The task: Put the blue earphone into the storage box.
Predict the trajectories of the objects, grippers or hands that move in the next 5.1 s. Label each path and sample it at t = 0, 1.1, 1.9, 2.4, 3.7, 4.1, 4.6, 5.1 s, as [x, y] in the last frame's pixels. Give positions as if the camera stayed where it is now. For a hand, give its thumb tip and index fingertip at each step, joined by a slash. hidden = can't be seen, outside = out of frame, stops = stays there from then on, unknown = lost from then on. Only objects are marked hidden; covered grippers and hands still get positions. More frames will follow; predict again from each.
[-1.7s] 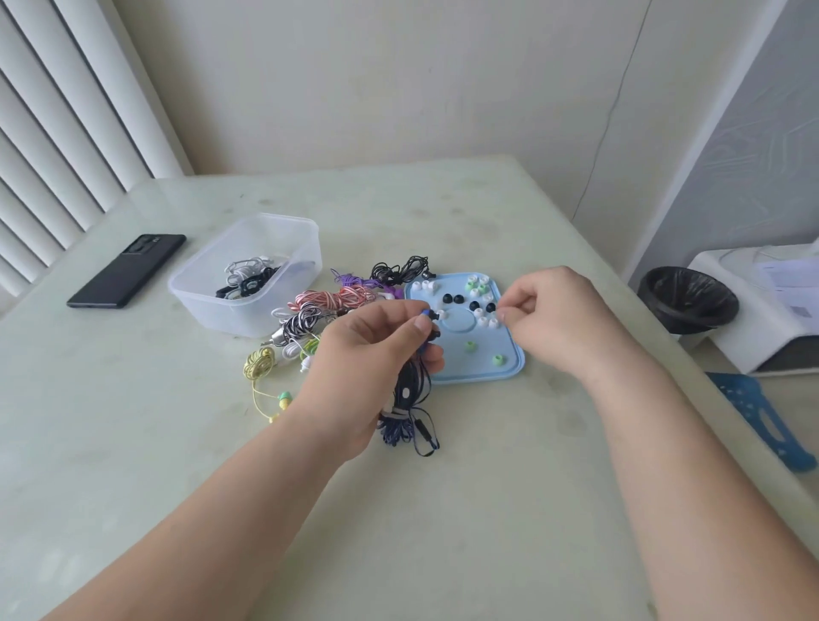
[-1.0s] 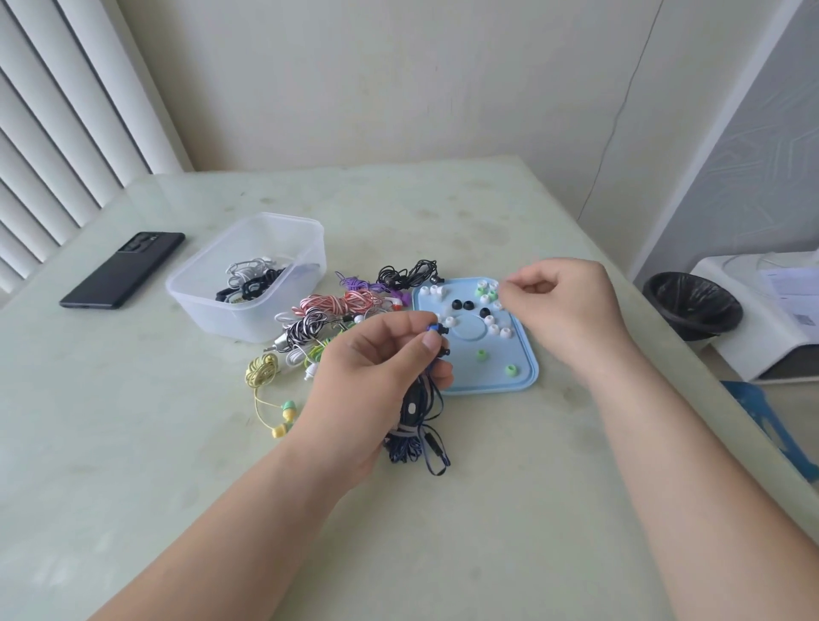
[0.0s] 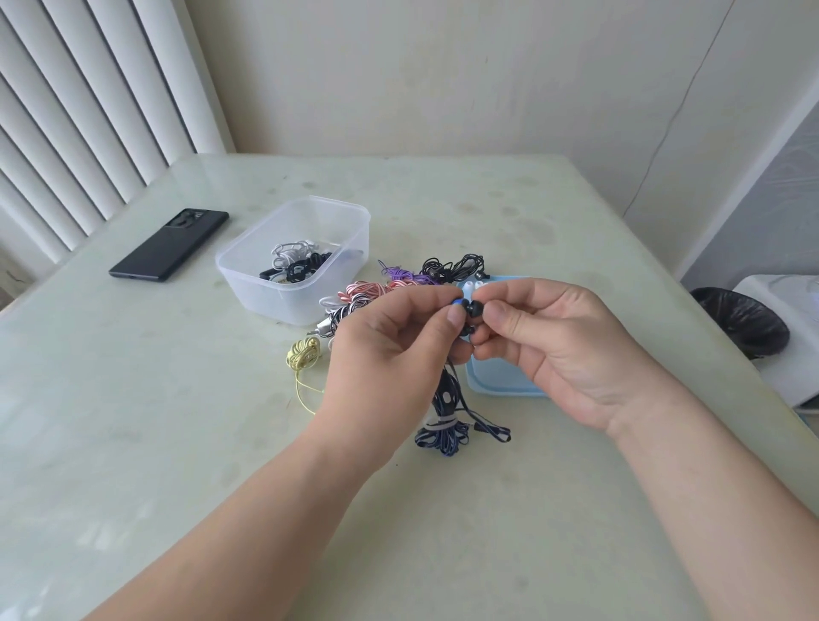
black ear tip: [475, 309] [478, 321] [469, 316] [471, 320] [452, 290] stops
black ear tip: [533, 312] [533, 312] [533, 312] [533, 312] [472, 308] [470, 305] [461, 306] [460, 305]
left hand: [451, 316]/[461, 303] [460, 328]/[473, 325] [453, 329]/[459, 318] [462, 337]/[462, 317] [456, 320]/[445, 286] [449, 317]/[443, 289] stops
right hand: [489, 315]/[472, 300] [487, 325]/[480, 311] [481, 323]/[473, 296] [545, 299]/[542, 306] [484, 318]/[481, 314] [483, 315]/[475, 308] [467, 316]/[465, 309] [471, 314]/[472, 303]

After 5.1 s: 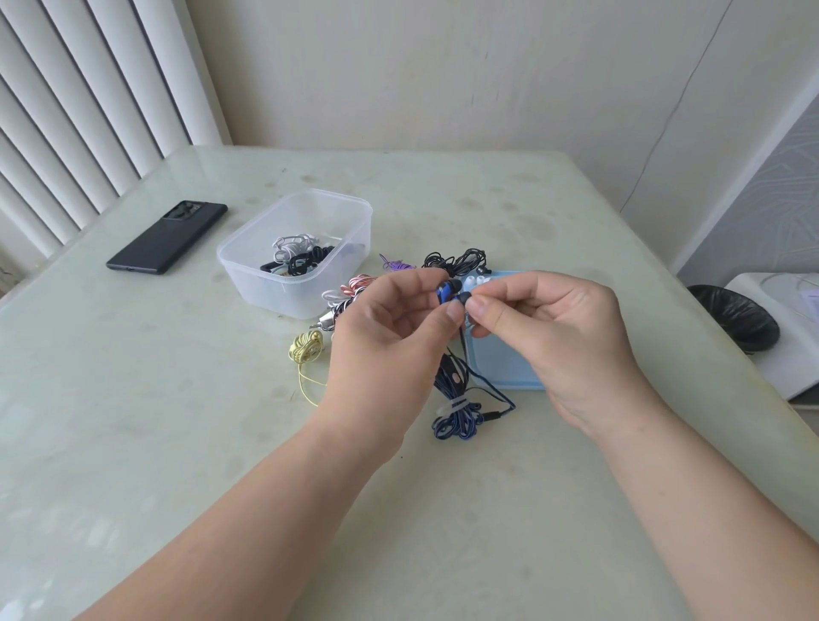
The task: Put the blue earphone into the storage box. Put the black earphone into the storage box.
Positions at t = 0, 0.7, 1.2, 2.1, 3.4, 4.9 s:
dark blue earphones: [454, 388] [453, 382] [451, 354] [486, 323] [324, 241] [316, 235]
black ear tip: [465, 298] [453, 290] [438, 271] hidden hidden hidden
left hand: [457, 309]/[444, 284] [446, 303]/[432, 281] [431, 289]/[418, 268] [450, 331]/[462, 309] [313, 235]/[324, 232] [491, 260]/[515, 237]
right hand: [475, 307]/[478, 297] [479, 309]/[462, 280] [435, 364]/[439, 283] [487, 285]/[494, 269] [477, 186]/[452, 190] [513, 301]/[492, 263]

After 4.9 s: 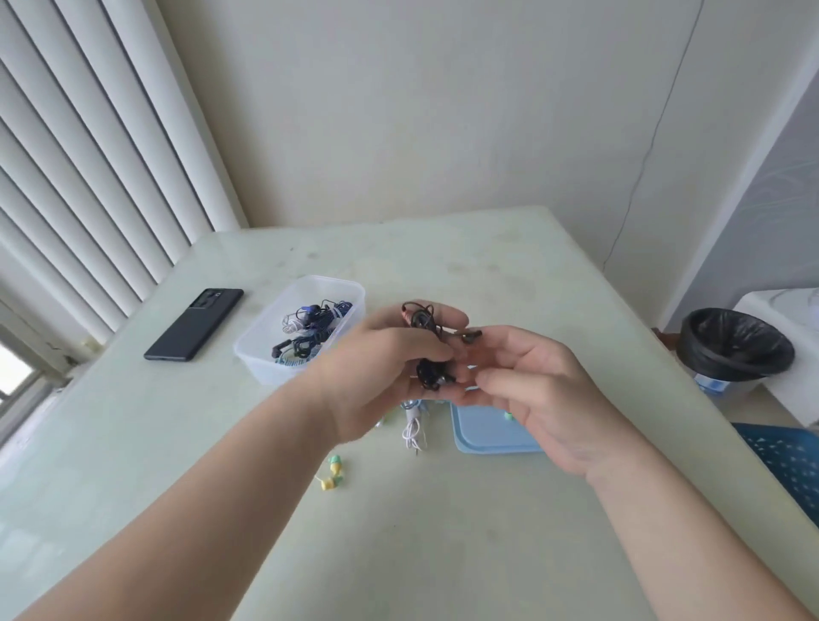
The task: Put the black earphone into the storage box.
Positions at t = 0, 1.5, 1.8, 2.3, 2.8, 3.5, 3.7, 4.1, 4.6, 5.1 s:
black earphones: [430, 351] [377, 389] [390, 392] [415, 411] [435, 417] [438, 437] stops
black ear tip: hidden hidden hidden hidden hidden [491, 368] [493, 363] [477, 364] [451, 365] [441, 373]
left hand: [449, 358]/[471, 331] [399, 356]/[398, 346] [405, 361]/[405, 349] [399, 357]/[403, 338] [427, 379]/[435, 373] [431, 383]/[436, 372] [430, 382]/[434, 372] [423, 378]/[426, 359] [428, 380]/[433, 368] [431, 382]/[438, 373]
right hand: [479, 380]/[457, 351] [389, 461]/[410, 418] [416, 421]/[409, 406] [445, 385]/[432, 373] [448, 389]/[443, 376] [509, 348]/[502, 348] [501, 361]/[504, 372] [506, 351]/[501, 359] [459, 376]/[455, 366] [453, 380]/[444, 373]

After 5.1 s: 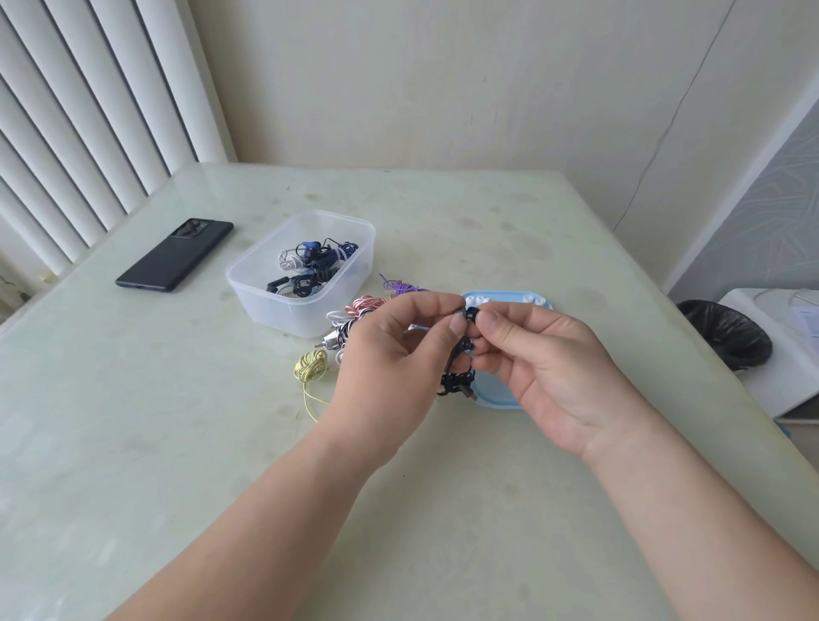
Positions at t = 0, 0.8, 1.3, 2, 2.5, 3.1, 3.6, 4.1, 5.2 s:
black earphones: [457, 380] [457, 375] [457, 377] [454, 374] [450, 369] [459, 377] [459, 385] [449, 381] [438, 371]
black ear tip: [472, 312] [464, 317] [464, 317] [464, 313] [456, 309] [471, 316] [476, 324] [471, 316] hidden
left hand: [458, 324]/[467, 313] [451, 326]/[458, 320] [448, 326]/[456, 319] [453, 324]/[451, 314] [441, 320]/[443, 311] [453, 323]/[466, 318] [456, 329]/[470, 326] [448, 323]/[468, 323] [448, 330]/[458, 324]
right hand: [486, 321]/[471, 315] [475, 324]/[470, 320] [473, 324]/[464, 321] [484, 317]/[475, 316] [477, 328]/[466, 305] [483, 324]/[463, 319] [484, 334]/[468, 336] [482, 320]/[472, 317] [510, 314]/[503, 313]

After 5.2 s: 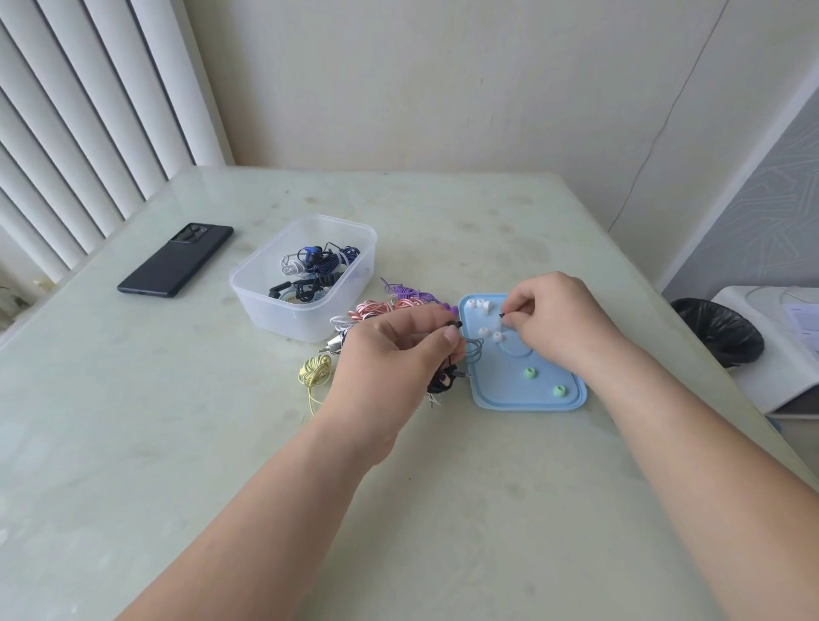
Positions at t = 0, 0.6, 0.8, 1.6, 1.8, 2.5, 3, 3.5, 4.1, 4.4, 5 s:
black earphones: [443, 375] [443, 369] [446, 372] [456, 379] [457, 380] [455, 380] [457, 379] [455, 389] [451, 392] [454, 394] [456, 387]
black ear tip: [503, 315] [486, 313] [484, 315] [480, 324] [481, 324] [473, 329] [475, 327] [481, 337] [476, 347] [483, 352] [479, 337]
left hand: [451, 335]/[462, 329] [459, 334]/[457, 320] [456, 334]/[456, 315] [471, 345]/[462, 337] [470, 347]/[465, 337] [469, 347]/[457, 341] [465, 348]/[458, 340] [468, 350]/[468, 345] [456, 350]/[466, 355] [460, 352]/[473, 346] [461, 341]/[472, 338]
right hand: [510, 317]/[504, 316] [493, 326]/[489, 312] [491, 331]/[485, 315] [489, 338]/[482, 327] [490, 338]/[484, 327] [482, 340]/[480, 334] [485, 334]/[483, 332] [489, 348]/[484, 331] [487, 348]/[476, 335] [493, 353]/[482, 342] [493, 342]/[482, 338]

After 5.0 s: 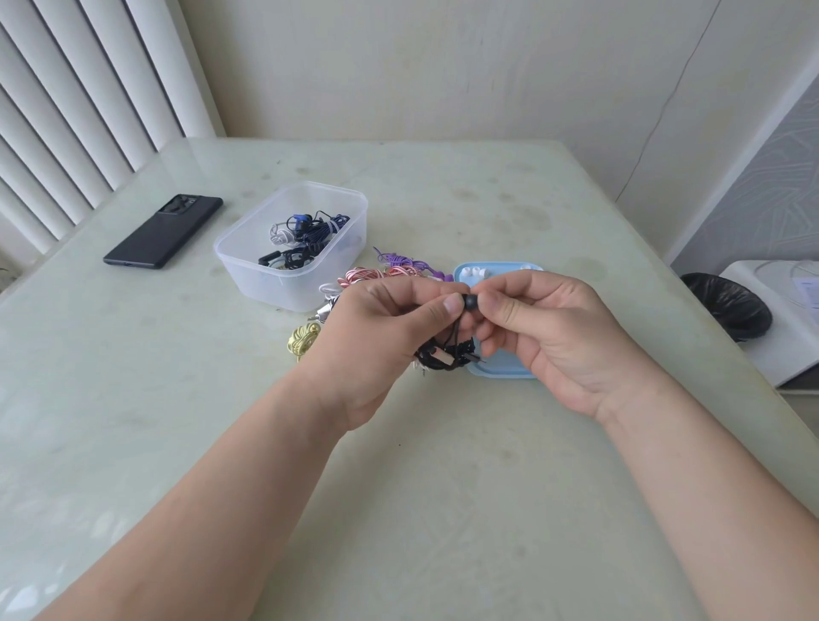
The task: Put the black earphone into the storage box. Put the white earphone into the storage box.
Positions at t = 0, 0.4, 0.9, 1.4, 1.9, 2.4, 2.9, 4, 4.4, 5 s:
black earphones: [445, 352] [443, 351] [433, 321] [443, 298] [297, 211] [302, 228] [278, 243] stops
white earphones: hidden hidden [419, 353] [419, 353] [419, 353] [419, 353] hidden [420, 313] [424, 328] [415, 327]
black ear tip: [470, 301] [463, 298] [443, 259] hidden hidden hidden hidden hidden hidden hidden
left hand: [451, 305]/[464, 303] [446, 306]/[459, 306] [422, 271]/[440, 271] [458, 319]/[450, 291] [278, 215]/[300, 187] [282, 217]/[277, 225] [430, 334]/[412, 305] [445, 255]/[451, 253] [456, 308]/[472, 295] [462, 319]/[469, 316]
right hand: [484, 304]/[473, 301] [474, 306]/[465, 300] [454, 341]/[447, 299] [462, 309]/[458, 275] [388, 221]/[382, 217] [417, 248]/[409, 245] [511, 301]/[496, 310] [464, 306]/[437, 287] [488, 309]/[486, 288] [487, 328]/[474, 309]

